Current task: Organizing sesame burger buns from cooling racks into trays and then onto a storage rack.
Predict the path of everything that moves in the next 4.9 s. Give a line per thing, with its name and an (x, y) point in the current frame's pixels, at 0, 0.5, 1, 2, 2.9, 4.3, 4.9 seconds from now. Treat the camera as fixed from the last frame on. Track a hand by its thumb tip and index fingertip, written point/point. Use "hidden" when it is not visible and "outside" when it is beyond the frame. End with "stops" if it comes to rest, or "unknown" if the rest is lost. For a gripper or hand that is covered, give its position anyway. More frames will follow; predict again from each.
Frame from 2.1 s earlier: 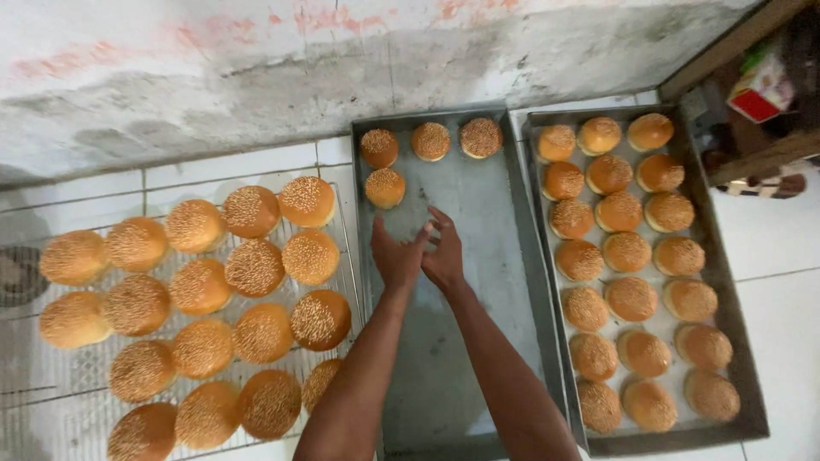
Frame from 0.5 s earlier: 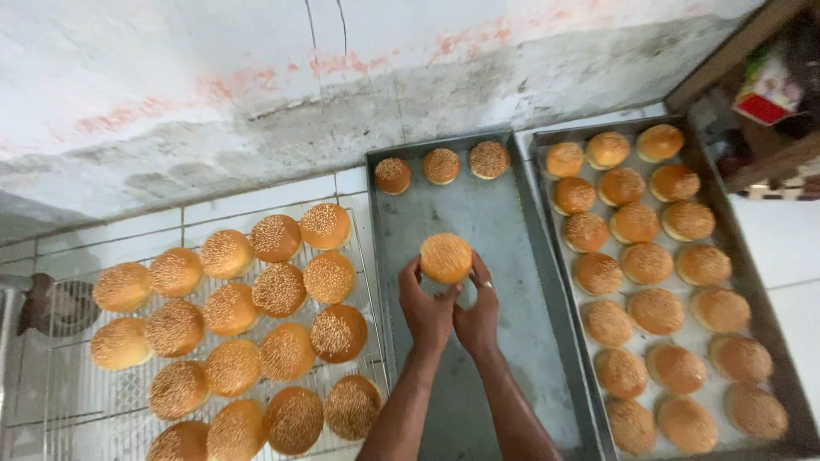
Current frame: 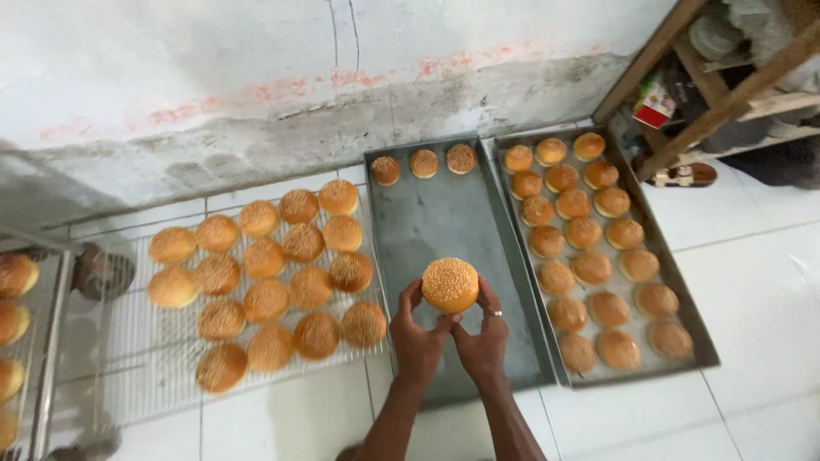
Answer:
golden sesame bun: (450, 284) (439, 375) outside (149, 409) (173, 321) (164, 339) (164, 339)
left hand: (459, 313)/(421, 279) (450, 422)/(402, 372) outside (161, 440)/(96, 428) (189, 339)/(152, 322) (153, 371)/(122, 349) (257, 434)/(221, 384)
right hand: (445, 316)/(479, 279) (435, 413)/(475, 373) outside/(437, 451) (151, 448)/(172, 385) (186, 349)/(187, 311) (188, 357)/(200, 320) (282, 424)/(305, 359)

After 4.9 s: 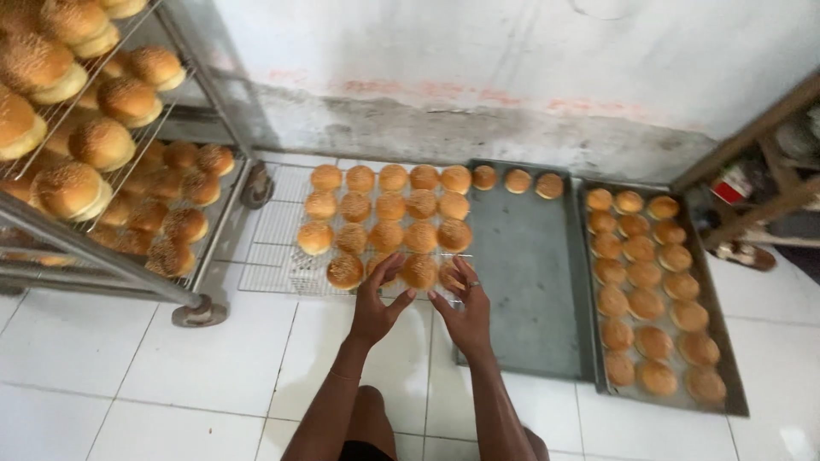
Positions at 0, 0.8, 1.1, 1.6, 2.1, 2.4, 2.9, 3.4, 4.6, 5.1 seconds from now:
brown densely seeded sesame bun: (550, 186) (550, 186) (550, 186) (550, 186) (550, 186) (550, 186) (543, 178) (543, 178) (552, 249) (544, 268)
left hand: (415, 291)/(398, 252) (528, 368)/(508, 310) (537, 359)/(521, 307) (547, 322)/(532, 283) (562, 252)/(541, 223) (547, 231)/(531, 204) (544, 203)/(527, 173) (548, 204)/(531, 175) (564, 264)/(539, 229) (554, 289)/(529, 250)
right hand: (430, 292)/(456, 256) (555, 373)/(591, 339) (557, 366)/(591, 337) (548, 317)/(577, 295) (543, 242)/(567, 229) (534, 224)/(555, 211) (531, 199)/(560, 180) (531, 197)/(558, 181) (544, 274)/(574, 263) (536, 292)/(569, 277)

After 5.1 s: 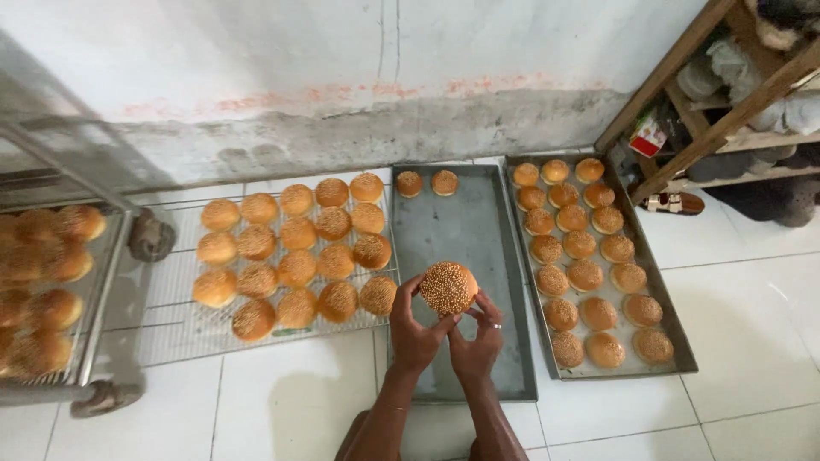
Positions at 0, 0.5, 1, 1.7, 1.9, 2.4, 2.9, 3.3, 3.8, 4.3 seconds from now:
brown densely seeded sesame bun: (448, 288) (418, 347) (324, 401) (186, 369) (187, 347) (197, 326) (193, 329) (188, 342) stops
left hand: (458, 314)/(423, 276) (429, 380)/(386, 340) (338, 427)/(289, 395) (203, 385)/(160, 368) (201, 365)/(165, 343) (207, 338)/(174, 316) (210, 344)/(171, 321) (223, 384)/(197, 363) (317, 412)/(300, 372) (415, 455)/(396, 397)
right hand: (447, 316)/(476, 294) (416, 376)/(454, 345) (328, 423)/(356, 376) (196, 400)/(215, 346) (200, 386)/(218, 332) (210, 371)/(226, 330) (217, 376)/(230, 329) (266, 405)/(272, 358) (355, 406)/(370, 359) (450, 432)/(468, 388)

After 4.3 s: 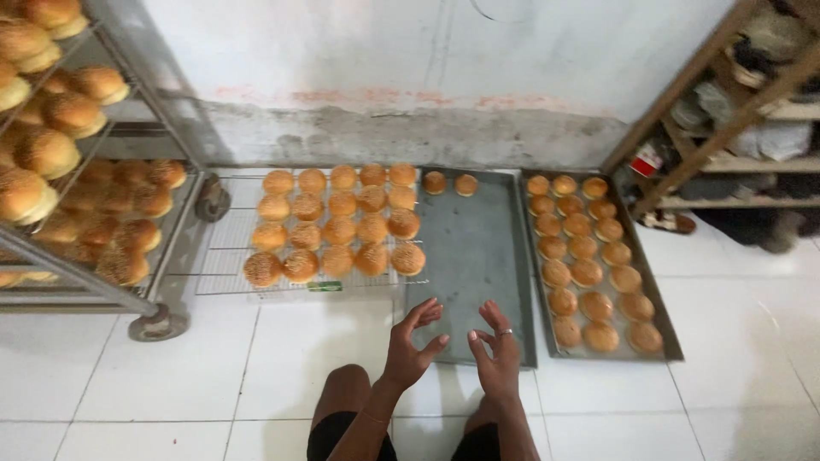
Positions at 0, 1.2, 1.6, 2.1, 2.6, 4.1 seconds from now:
amber sesame bun: (466, 184) (466, 184) (466, 184) (466, 184) (462, 183) (499, 245)
left hand: (448, 337)/(435, 297) (483, 269)/(464, 244) (478, 254)/(453, 237) (472, 213)/(452, 191) (468, 207)/(449, 181) (500, 262)/(483, 234)
right hand: (472, 336)/(489, 305) (475, 273)/(498, 255) (463, 249)/(483, 235) (463, 209)/(481, 194) (460, 204)/(477, 183) (487, 262)/(520, 243)

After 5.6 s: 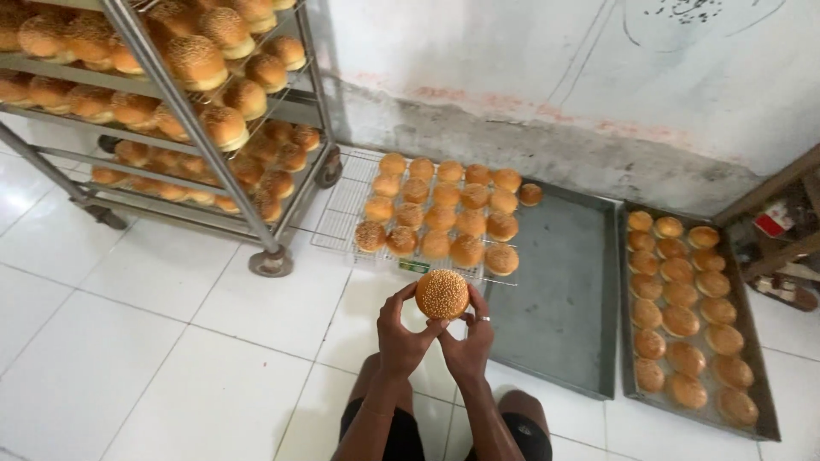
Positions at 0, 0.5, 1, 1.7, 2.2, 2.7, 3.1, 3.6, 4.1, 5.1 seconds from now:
amber sesame bun: (441, 295) (404, 268) (375, 210) (354, 157) (354, 155) (356, 163) stops
left hand: (446, 321)/(417, 285) (410, 298)/(378, 266) (383, 236)/(353, 216) (356, 172)/(339, 156) (351, 165)/(341, 151) (337, 169)/(335, 163) (353, 201)/(347, 193) (399, 244)/(388, 224) (473, 302)/(464, 269) (557, 341)/(545, 302)
right hand: (430, 320)/(469, 284) (400, 296)/(432, 258) (376, 240)/(396, 203) (358, 176)/(370, 153) (353, 176)/(364, 158) (367, 177)/(377, 160) (423, 202)/(427, 183) (466, 257)/(477, 232) (514, 319)/(528, 291) (579, 345)/(600, 322)

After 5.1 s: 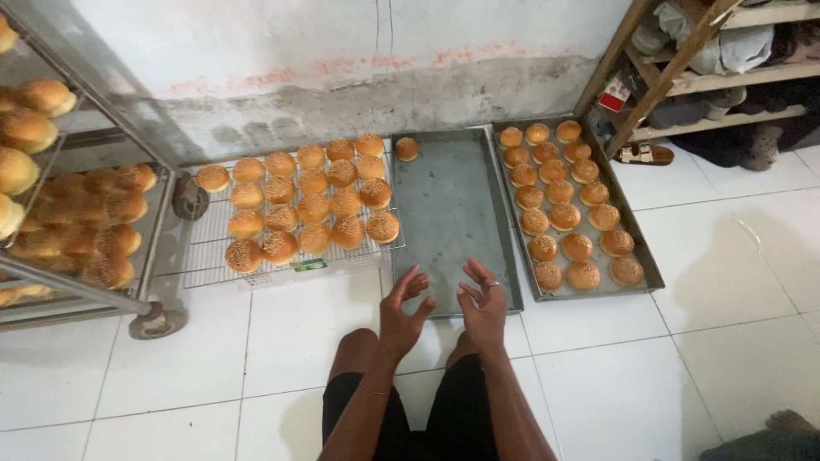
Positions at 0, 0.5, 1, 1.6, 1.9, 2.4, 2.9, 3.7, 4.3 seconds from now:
orange-brown sesame bun: (406, 149) (406, 149) (406, 149) (406, 149) (403, 150) (417, 160) (450, 166) (433, 227) (340, 266)
left hand: (435, 298)/(417, 264) (440, 235)/(420, 212) (432, 189)/(402, 185) (418, 170)/(384, 163) (418, 170)/(389, 161) (431, 182)/(405, 170) (458, 206)/(432, 179) (438, 260)/(411, 232) (358, 292)/(326, 272)
right hand: (459, 292)/(471, 263) (447, 251)/(460, 225) (425, 198)/(437, 181) (410, 172)/(419, 152) (413, 173)/(414, 156) (421, 183)/(428, 169) (447, 206)/(467, 182) (431, 260)/(455, 227) (351, 291)/(368, 251)

